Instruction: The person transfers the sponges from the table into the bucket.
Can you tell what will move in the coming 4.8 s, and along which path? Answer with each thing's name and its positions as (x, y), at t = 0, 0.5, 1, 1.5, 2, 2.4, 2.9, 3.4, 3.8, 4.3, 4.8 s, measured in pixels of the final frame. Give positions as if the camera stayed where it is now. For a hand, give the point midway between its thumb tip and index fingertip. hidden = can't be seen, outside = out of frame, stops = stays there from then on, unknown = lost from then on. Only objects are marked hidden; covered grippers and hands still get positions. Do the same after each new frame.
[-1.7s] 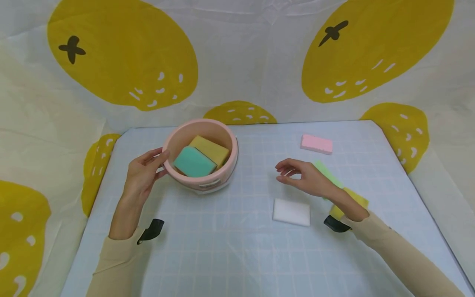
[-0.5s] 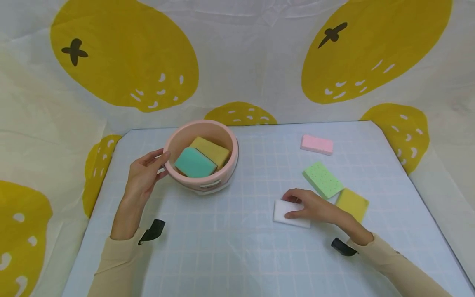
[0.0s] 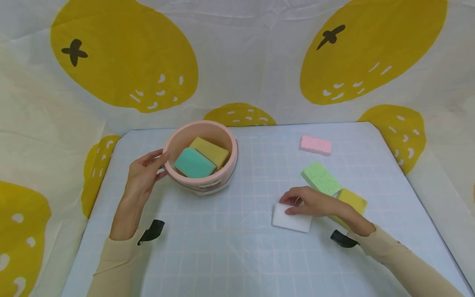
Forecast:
white sponge: (292, 218) (283, 209) (272, 196) (261, 185) (248, 171) (237, 159) (225, 144) (212, 136) (208, 137) (206, 140) (203, 142)
right hand: (284, 210) (280, 200) (272, 185) (263, 174) (250, 160) (241, 147) (229, 132) (215, 124) (208, 127) (203, 131) (200, 134)

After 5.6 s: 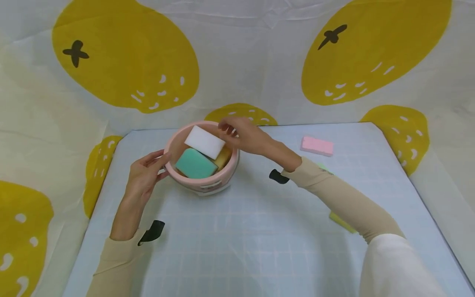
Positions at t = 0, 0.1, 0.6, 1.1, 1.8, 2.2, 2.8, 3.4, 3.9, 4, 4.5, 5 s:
light green speckled sponge: (324, 173) (324, 173) (324, 173) (324, 173) (324, 173) (324, 173) (324, 173) (324, 173) (326, 182) (325, 183) (320, 184) (313, 177)
right hand: (218, 134) (221, 134) (238, 134) (259, 136) (286, 144) (300, 150) (317, 163) (326, 174) (325, 176) (325, 175) (323, 174) (317, 166)

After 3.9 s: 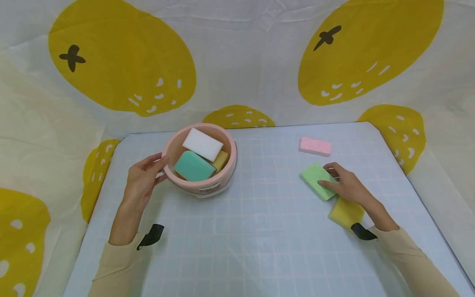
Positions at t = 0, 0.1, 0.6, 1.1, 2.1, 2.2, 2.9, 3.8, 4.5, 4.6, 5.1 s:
light green speckled sponge: (320, 181) (319, 182) (316, 183) (308, 175) (285, 155) (282, 152) (258, 138) (230, 134) (203, 147) (200, 150) (194, 160)
right hand: (323, 176) (323, 175) (321, 174) (315, 167) (293, 145) (291, 142) (267, 129) (236, 125) (207, 138) (203, 141) (192, 142)

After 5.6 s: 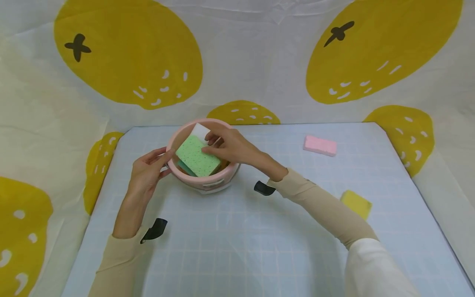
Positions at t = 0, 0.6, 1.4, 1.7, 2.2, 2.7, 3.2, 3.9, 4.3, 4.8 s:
bright yellow sponge: (355, 207) (355, 207) (355, 207) (355, 207) (355, 207) (355, 207) (355, 207) (355, 207) (355, 207) (366, 215)
right hand: (199, 137) (221, 142) (257, 141) (269, 143) (287, 147) (304, 153) (323, 161) (349, 179) (359, 191) (367, 203)

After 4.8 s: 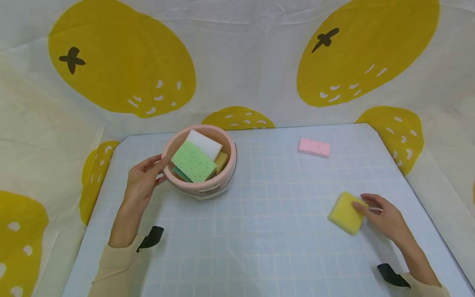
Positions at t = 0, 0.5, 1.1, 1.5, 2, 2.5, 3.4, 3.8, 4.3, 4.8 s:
bright yellow sponge: (348, 213) (347, 212) (344, 205) (339, 198) (326, 182) (314, 171) (284, 155) (271, 147) (249, 139) (231, 136)
right hand: (361, 203) (357, 205) (357, 194) (352, 185) (339, 170) (326, 158) (294, 141) (279, 132) (258, 124) (238, 119)

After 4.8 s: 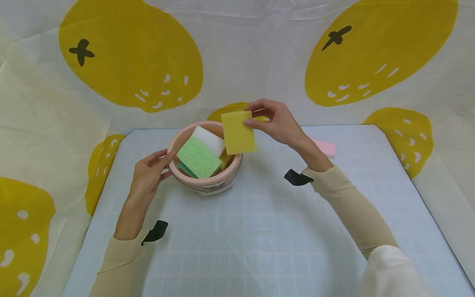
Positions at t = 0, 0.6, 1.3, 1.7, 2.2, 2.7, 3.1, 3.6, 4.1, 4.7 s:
bright yellow sponge: (238, 133) (221, 137) (214, 137) stops
right hand: (245, 117) (220, 120) (208, 120) (212, 121) (234, 120) (256, 122) (271, 126) (289, 128) (305, 131) (318, 137)

